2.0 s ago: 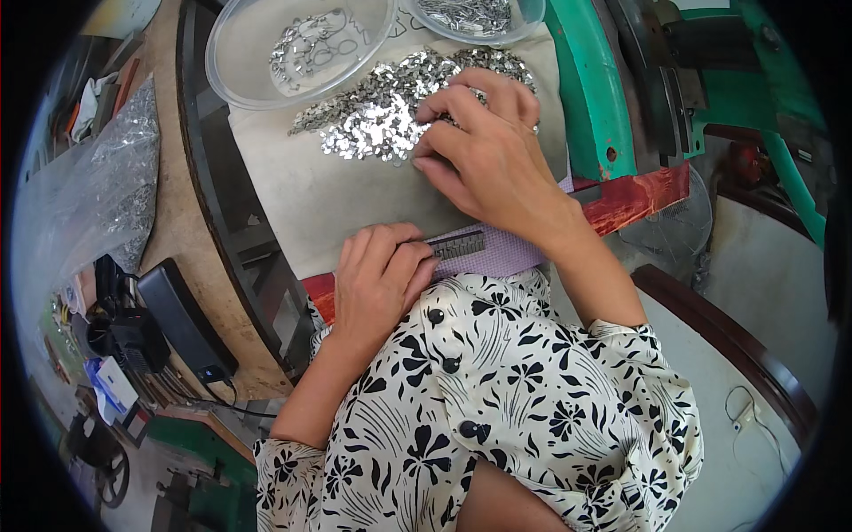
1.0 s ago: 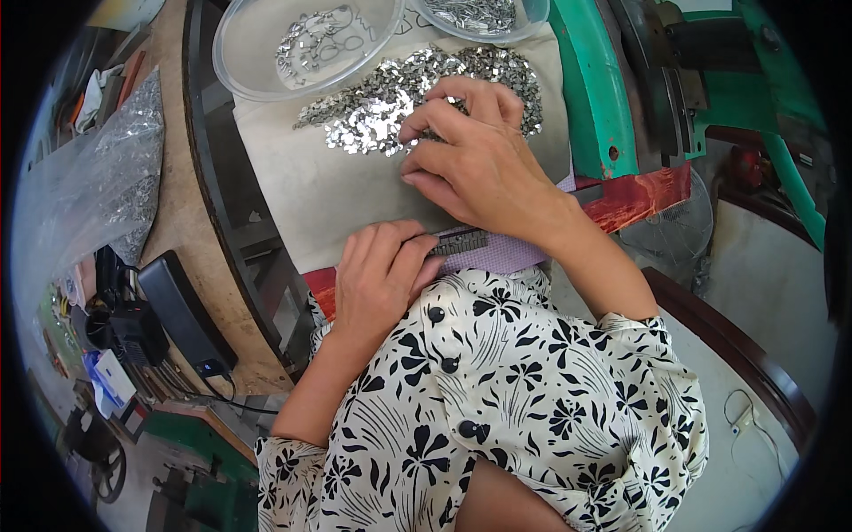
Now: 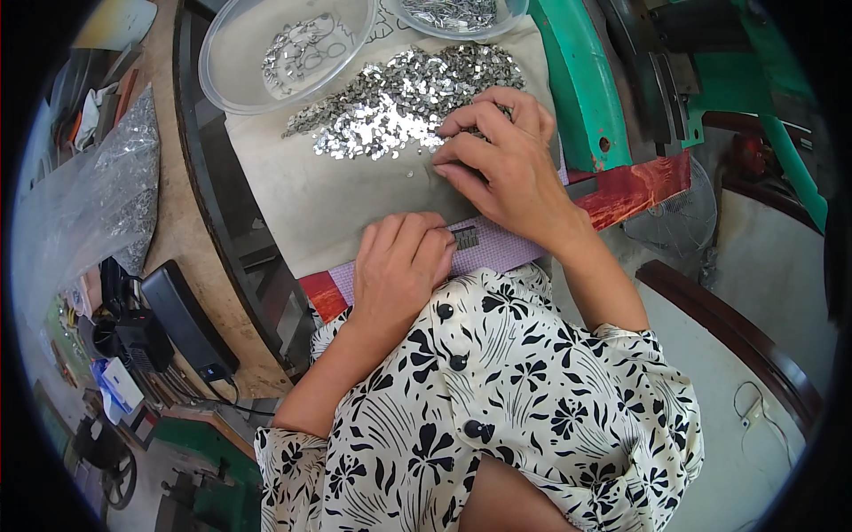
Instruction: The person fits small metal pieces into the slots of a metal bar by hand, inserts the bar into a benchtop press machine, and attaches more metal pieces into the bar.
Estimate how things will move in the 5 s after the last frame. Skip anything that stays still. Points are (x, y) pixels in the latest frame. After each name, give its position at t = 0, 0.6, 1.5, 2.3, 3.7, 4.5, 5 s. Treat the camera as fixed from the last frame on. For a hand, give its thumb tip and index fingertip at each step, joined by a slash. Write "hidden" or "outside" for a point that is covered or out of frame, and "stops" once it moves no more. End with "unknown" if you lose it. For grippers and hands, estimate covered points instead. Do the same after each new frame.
left hand: (447, 251)/(442, 239) (454, 256)/(440, 237) (439, 235)/(430, 224) (426, 161)/(409, 156) (430, 170)/(412, 160) stops
right hand: (447, 172)/(449, 161) (416, 175)/(417, 165) (462, 151)/(458, 144) (461, 118)/(460, 104) (450, 139)/(453, 127) stops

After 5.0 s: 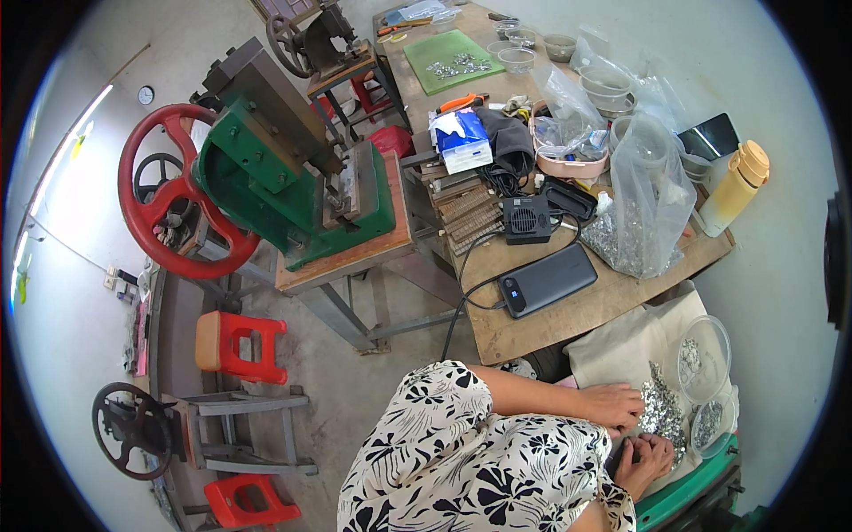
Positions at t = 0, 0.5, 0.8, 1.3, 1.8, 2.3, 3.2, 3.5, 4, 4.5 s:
left hand: (609, 438)/(616, 429) (610, 437)/(615, 430) (610, 438)/(616, 429) (610, 437)/(615, 429) (603, 440)/(611, 431) (605, 426)/(610, 421) (585, 432)/(594, 428) (586, 429)/(593, 426) (576, 459)/(585, 455) (575, 459)/(586, 454)
right hand: (631, 446)/(635, 446) (629, 448)/(635, 442) (629, 450)/(635, 448) (626, 452)/(633, 452) (615, 459)/(623, 455) (612, 476)/(621, 475) (587, 473)/(596, 472) (621, 452)/(628, 444) (620, 452)/(626, 449) (622, 456)/(629, 458)

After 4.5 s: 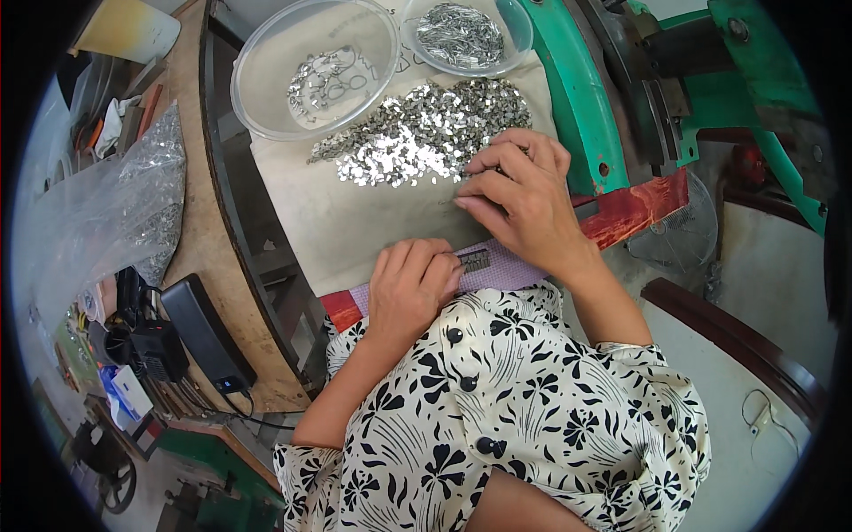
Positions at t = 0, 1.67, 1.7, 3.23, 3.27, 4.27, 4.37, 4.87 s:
slotted metal bar: (470, 262) (466, 265) (465, 265) (451, 260) (451, 257) (436, 254) stops
left hand: (457, 273)/(450, 265) (468, 281)/(459, 257) (466, 280)/(457, 256) (401, 288)/(401, 267) (402, 284)/(401, 263) (413, 275)/(410, 256) stops
right hand: (469, 204)/(474, 195) (496, 271)/(491, 260) (494, 270)/(490, 260) (501, 266)/(499, 247) (501, 262)/(500, 242) (469, 271)/(450, 260) (462, 276)/(442, 264) (466, 269)/(450, 262)

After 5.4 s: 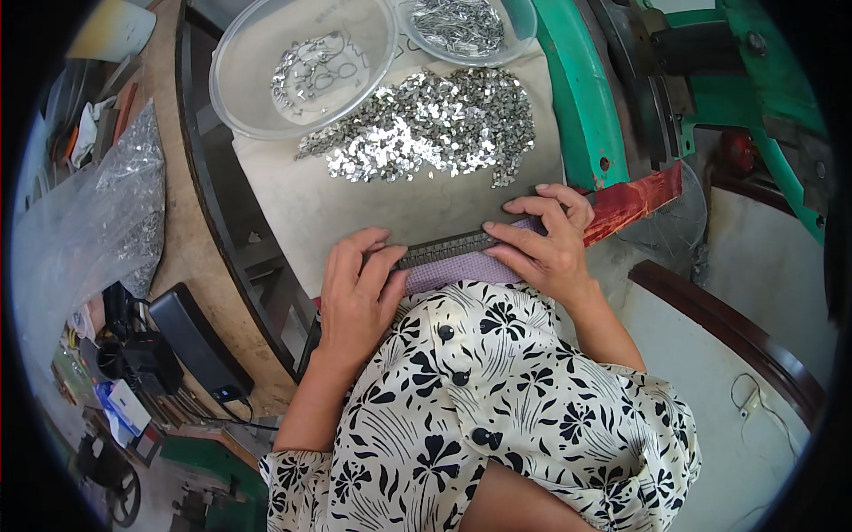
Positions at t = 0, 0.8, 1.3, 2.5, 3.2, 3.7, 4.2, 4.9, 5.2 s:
left hand: (401, 276)/(397, 251) (397, 279)/(392, 254) (399, 277)/(395, 251) (394, 272)/(392, 262) (386, 245)/(385, 236) (372, 238)/(363, 231) (326, 243)/(316, 235) (364, 262)/(358, 253) (396, 270)/(396, 265)
right hand: (493, 254)/(495, 227) (492, 256)/(492, 234) (493, 249)/(493, 228) (497, 245)/(498, 237) (519, 224)/(517, 215) (538, 222)/(540, 197) (545, 220)/(545, 204) (551, 221)/(533, 208) (658, 250)/(582, 205)

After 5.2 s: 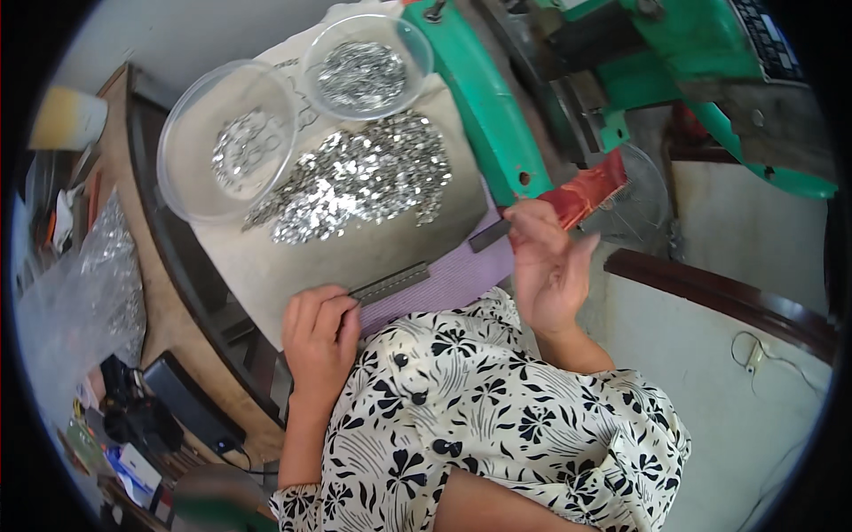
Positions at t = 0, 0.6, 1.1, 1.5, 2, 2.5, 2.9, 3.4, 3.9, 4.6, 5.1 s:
left hand: (351, 310)/(349, 306) (355, 309)/(351, 300) (352, 307)/(346, 296) (364, 313)/(356, 301) (361, 308)/(357, 292) (377, 302)/(360, 280) (366, 310)/(355, 286) (355, 317)/(349, 298) (357, 321)/(342, 295) (358, 319)/(336, 289) (383, 300)/(364, 273)
right hand: (594, 248)/(507, 222) (486, 247)/(473, 236) (449, 268)/(443, 253) (438, 283)/(434, 252) (435, 254)/(428, 231) (246, 272)/(95, 289) (460, 263)/(457, 239) (470, 154)/(472, 131) (420, 79)/(423, 69) (414, 77)/(414, 72) (420, 57)/(415, 49)

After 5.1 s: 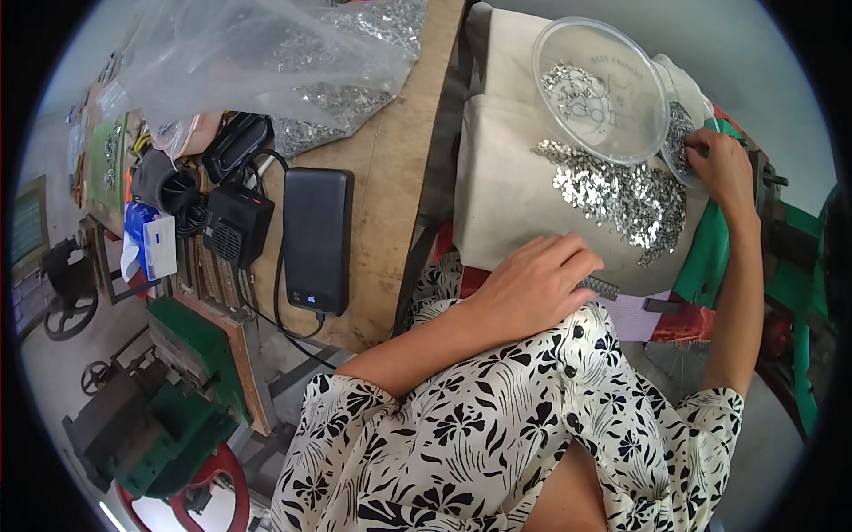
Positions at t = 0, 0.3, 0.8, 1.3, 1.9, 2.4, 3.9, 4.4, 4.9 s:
slotted metal bar: (595, 286) (597, 287) (601, 288) (601, 288) (601, 288) (601, 288) (566, 281) (561, 282) (554, 277)
thin metal pin: hidden hidden (708, 147) (709, 145) (709, 142) (702, 140) (583, 258) (581, 258) (554, 264)
left hand: (586, 299)/(592, 270) (613, 304)/(622, 279) (684, 184)/(690, 172) (708, 142)/(705, 135) (708, 125)/(704, 118) (704, 122)/(701, 115) (534, 285)/(545, 262) (532, 288)/(534, 272) (539, 286)/(544, 268)
right hand: (695, 154)/(694, 144) (695, 154)/(695, 145) (707, 153)/(697, 147) (720, 145)/(707, 138) (716, 136)/(700, 140) (712, 128)/(698, 141) (589, 266)/(599, 259) (587, 265)/(594, 258) (562, 272)/(564, 265)

